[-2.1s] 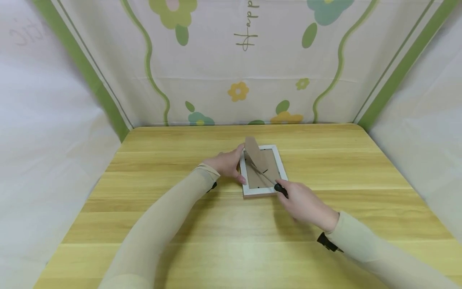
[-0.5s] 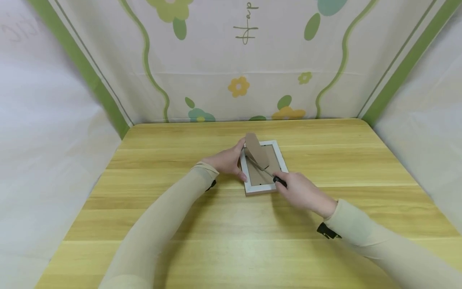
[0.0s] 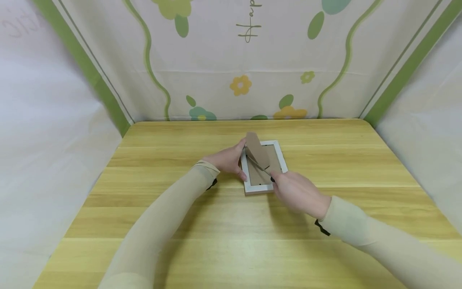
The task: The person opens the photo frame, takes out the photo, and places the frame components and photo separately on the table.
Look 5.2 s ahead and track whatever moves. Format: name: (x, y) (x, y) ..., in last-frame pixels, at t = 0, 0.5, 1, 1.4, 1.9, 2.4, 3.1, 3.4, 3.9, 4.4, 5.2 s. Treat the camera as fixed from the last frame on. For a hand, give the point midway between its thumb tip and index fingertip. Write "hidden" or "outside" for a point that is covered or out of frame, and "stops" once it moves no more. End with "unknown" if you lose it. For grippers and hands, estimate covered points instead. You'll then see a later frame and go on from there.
black-handled screwdriver: (269, 176) (264, 170) (269, 167) (268, 168) (265, 166) (265, 162) (265, 163) (264, 162) (263, 161) (259, 158) (254, 151)
right hand: (274, 185) (274, 183) (278, 176) (277, 178) (278, 179) (277, 172) (279, 173) (279, 174) (278, 172) (272, 168) (261, 150)

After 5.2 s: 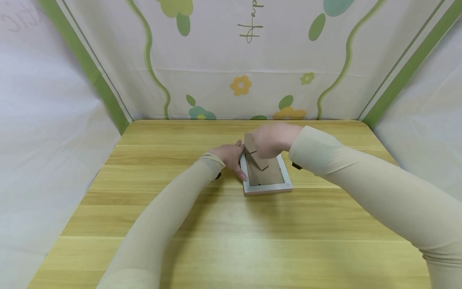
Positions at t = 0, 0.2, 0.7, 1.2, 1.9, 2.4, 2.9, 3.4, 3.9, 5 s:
black-handled screwdriver: (255, 152) (252, 153) (249, 153) (251, 152) (247, 154) (245, 154) (244, 155) (252, 155) (281, 146) (321, 156)
right hand: (262, 150) (259, 151) (259, 153) (257, 151) (255, 150) (249, 149) (252, 150) (266, 148) (295, 143) (323, 162)

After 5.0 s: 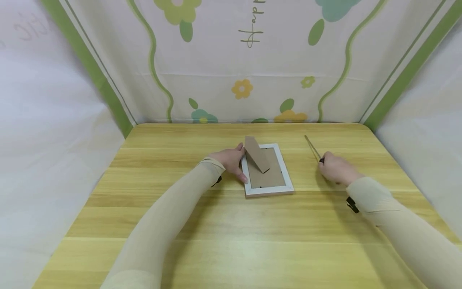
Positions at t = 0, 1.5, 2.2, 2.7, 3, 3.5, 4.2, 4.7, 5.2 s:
left hand: (248, 163) (245, 167) (251, 189) (244, 179) (237, 163) (238, 156) (241, 159) (242, 155) (241, 153)
right hand: (324, 164) (279, 144) (274, 147) (286, 153) (292, 156) (290, 166) (296, 177) stops

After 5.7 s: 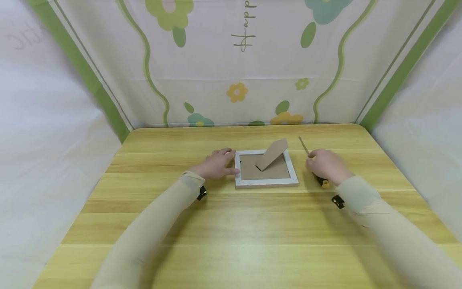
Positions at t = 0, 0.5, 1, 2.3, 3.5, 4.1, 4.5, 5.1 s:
black-handled screwdriver: (314, 161) (313, 162) (316, 159) (276, 177) (271, 173) (271, 162) (265, 155) (259, 152)
left hand: (238, 160) (240, 172) stops
right hand: (310, 159) (316, 171) (321, 165) (281, 181) (276, 177) (275, 166) (274, 162) (269, 155)

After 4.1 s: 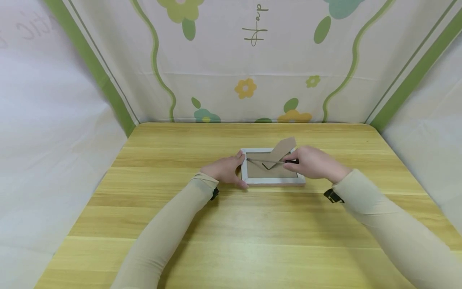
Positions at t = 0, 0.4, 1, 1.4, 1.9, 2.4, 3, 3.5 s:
black-handled screwdriver: (281, 161) (275, 154) (270, 150) (276, 147) (281, 149) (280, 148) (274, 144) (271, 142)
right hand: (285, 165) (284, 161) (279, 154) (282, 147) (286, 148) (284, 147) (279, 143) (280, 143)

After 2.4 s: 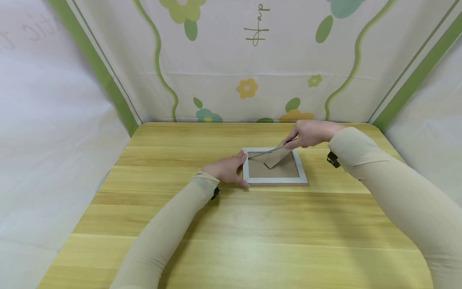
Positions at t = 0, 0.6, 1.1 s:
black-handled screwdriver: (281, 148) (275, 143) (272, 142)

